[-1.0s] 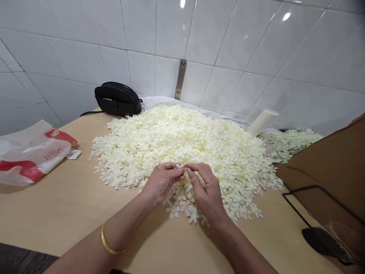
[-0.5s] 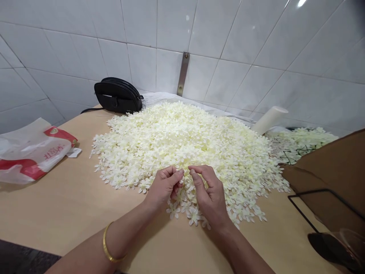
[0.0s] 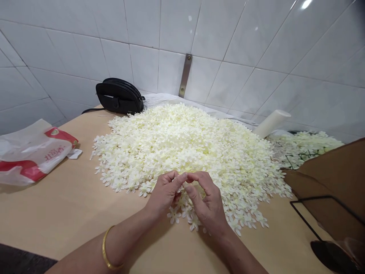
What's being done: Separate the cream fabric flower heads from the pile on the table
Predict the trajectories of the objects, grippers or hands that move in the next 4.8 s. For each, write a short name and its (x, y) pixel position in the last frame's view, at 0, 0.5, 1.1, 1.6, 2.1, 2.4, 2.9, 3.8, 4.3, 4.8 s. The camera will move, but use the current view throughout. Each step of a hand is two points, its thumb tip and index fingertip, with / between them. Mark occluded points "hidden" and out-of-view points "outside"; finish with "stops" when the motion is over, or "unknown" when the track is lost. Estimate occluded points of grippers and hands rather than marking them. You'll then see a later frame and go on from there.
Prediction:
small stack of cream fabric flower heads: (184, 183) (186, 178) (185, 182) (186, 179) (188, 179) (188, 182) (186, 178) (182, 167) (179, 165) (178, 165)
left hand: (188, 173)/(182, 186) (188, 175)/(186, 183) (186, 173)/(177, 191) (184, 169)/(184, 185) (187, 174)/(182, 183) (189, 176)/(188, 180) (191, 178)/(184, 180) (186, 165)/(185, 167) (186, 166)/(180, 173) (186, 166)/(181, 173)
right hand: (187, 185)/(184, 179) (192, 181)/(187, 176) (190, 181)/(185, 185) (188, 182)/(190, 185) (187, 183)/(190, 184) (190, 179)/(191, 187) (193, 178)/(189, 184) (191, 167)/(187, 172) (215, 171)/(210, 173) (236, 222)/(235, 216)

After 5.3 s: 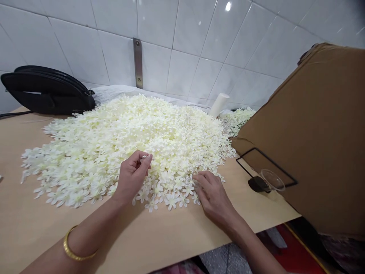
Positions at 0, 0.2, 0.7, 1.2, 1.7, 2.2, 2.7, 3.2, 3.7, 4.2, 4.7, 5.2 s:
small stack of cream fabric flower heads: (146, 157) (145, 157) (144, 158) (152, 163) (152, 161) (142, 159) (143, 159) (148, 155) (144, 158) (143, 154) (137, 155) (142, 156)
left hand: (153, 157)/(151, 162) (152, 156)/(150, 162) (150, 157)/(150, 164) (157, 164)/(156, 168) (158, 164)/(156, 169) (149, 155)/(145, 167) (142, 148)/(146, 164) (147, 151)/(147, 163) (143, 147)/(144, 160) (147, 152)/(144, 158) (146, 150)/(146, 159) (151, 153)/(147, 157)
right hand: (200, 186)/(192, 180) (198, 180)/(194, 183) (162, 142)/(162, 144) (204, 182)/(202, 186) (195, 190)/(191, 193) (156, 143)/(150, 142) (146, 153)/(145, 157) (151, 150)/(150, 154) (150, 150)/(154, 152) (149, 150)/(151, 159) (150, 151)/(155, 156) (151, 147)/(156, 160)

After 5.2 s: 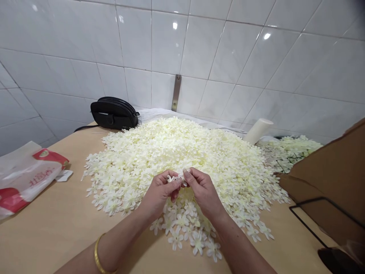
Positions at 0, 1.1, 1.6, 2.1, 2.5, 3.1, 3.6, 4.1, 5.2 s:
left hand: (184, 178)/(179, 180) (179, 174)/(174, 180) (182, 175)/(177, 183) (181, 173)/(178, 182) (179, 174)/(175, 170) (183, 176)/(177, 183) (179, 171)/(176, 186) (179, 173)/(180, 178) (184, 177)/(181, 176)
right hand: (185, 171)/(188, 186) (202, 166)/(199, 159) (193, 170)/(190, 173) (193, 170)/(191, 174) (198, 168)/(195, 166) (195, 168)/(192, 171) (190, 169)/(184, 174) (182, 178)/(177, 175) (192, 171)/(190, 168)

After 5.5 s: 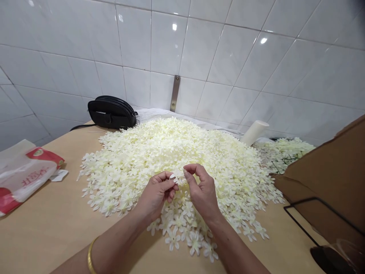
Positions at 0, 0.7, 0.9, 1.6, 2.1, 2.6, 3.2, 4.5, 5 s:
small stack of cream fabric flower heads: (174, 177) (174, 176) (178, 177) (179, 179) (180, 179) (181, 173) (186, 171) (182, 171) (183, 175)
left hand: (180, 180)/(175, 179) (181, 180)/(173, 185) (182, 180)/(176, 187) (181, 176)/(178, 184) (179, 174)/(180, 181) (180, 169)/(180, 180) (187, 167)/(183, 171) (182, 165)/(182, 175) (184, 169)/(181, 175)
right hand: (187, 172)/(184, 171) (177, 180)/(177, 176) (178, 178)/(178, 180) (181, 175)/(181, 181) (181, 174)/(184, 185) (185, 171)/(183, 179) (189, 168)/(186, 178) (187, 170)/(185, 176) (186, 169)/(189, 183)

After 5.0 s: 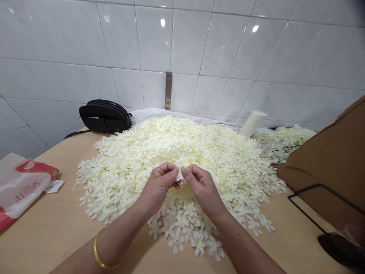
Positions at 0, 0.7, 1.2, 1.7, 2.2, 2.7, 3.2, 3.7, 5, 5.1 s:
small stack of cream fabric flower heads: (180, 175) (179, 170) (181, 169) (174, 169) (180, 171) (178, 172) (180, 170) hidden hidden hidden
left hand: (181, 168)/(178, 175) (177, 164)/(172, 167) (179, 167)/(174, 168) (176, 164)/(170, 166) (178, 166)/(174, 170) (180, 168)/(176, 173) (180, 168)/(176, 177) (171, 164)/(172, 168) (162, 230)/(165, 238) (169, 219)/(167, 228)
right hand: (183, 169)/(187, 182) (185, 169)/(186, 177) (189, 166)/(187, 172) (193, 167)/(190, 165) (190, 168)/(188, 175) (189, 169)/(184, 167) (189, 168)/(187, 174) (184, 172)/(180, 161) (216, 227)/(209, 229) (208, 212)/(199, 211)

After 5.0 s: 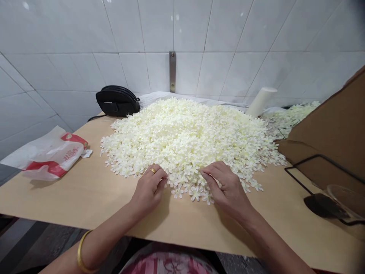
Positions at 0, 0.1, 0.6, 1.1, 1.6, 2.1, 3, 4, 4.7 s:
left hand: (164, 179)/(167, 184) (168, 170)/(167, 176) (184, 137)/(182, 140) (158, 171)/(160, 174) (161, 186)/(162, 192) (180, 145)/(181, 147) (173, 182)/(174, 185) (181, 149)/(177, 152) (180, 176)/(179, 184)
right hand: (204, 175)/(198, 177) (198, 164)/(191, 164) (211, 146)/(206, 145) (206, 150)/(204, 150) (205, 151)/(203, 151) (205, 151)/(199, 148) (203, 151)/(199, 152) stops

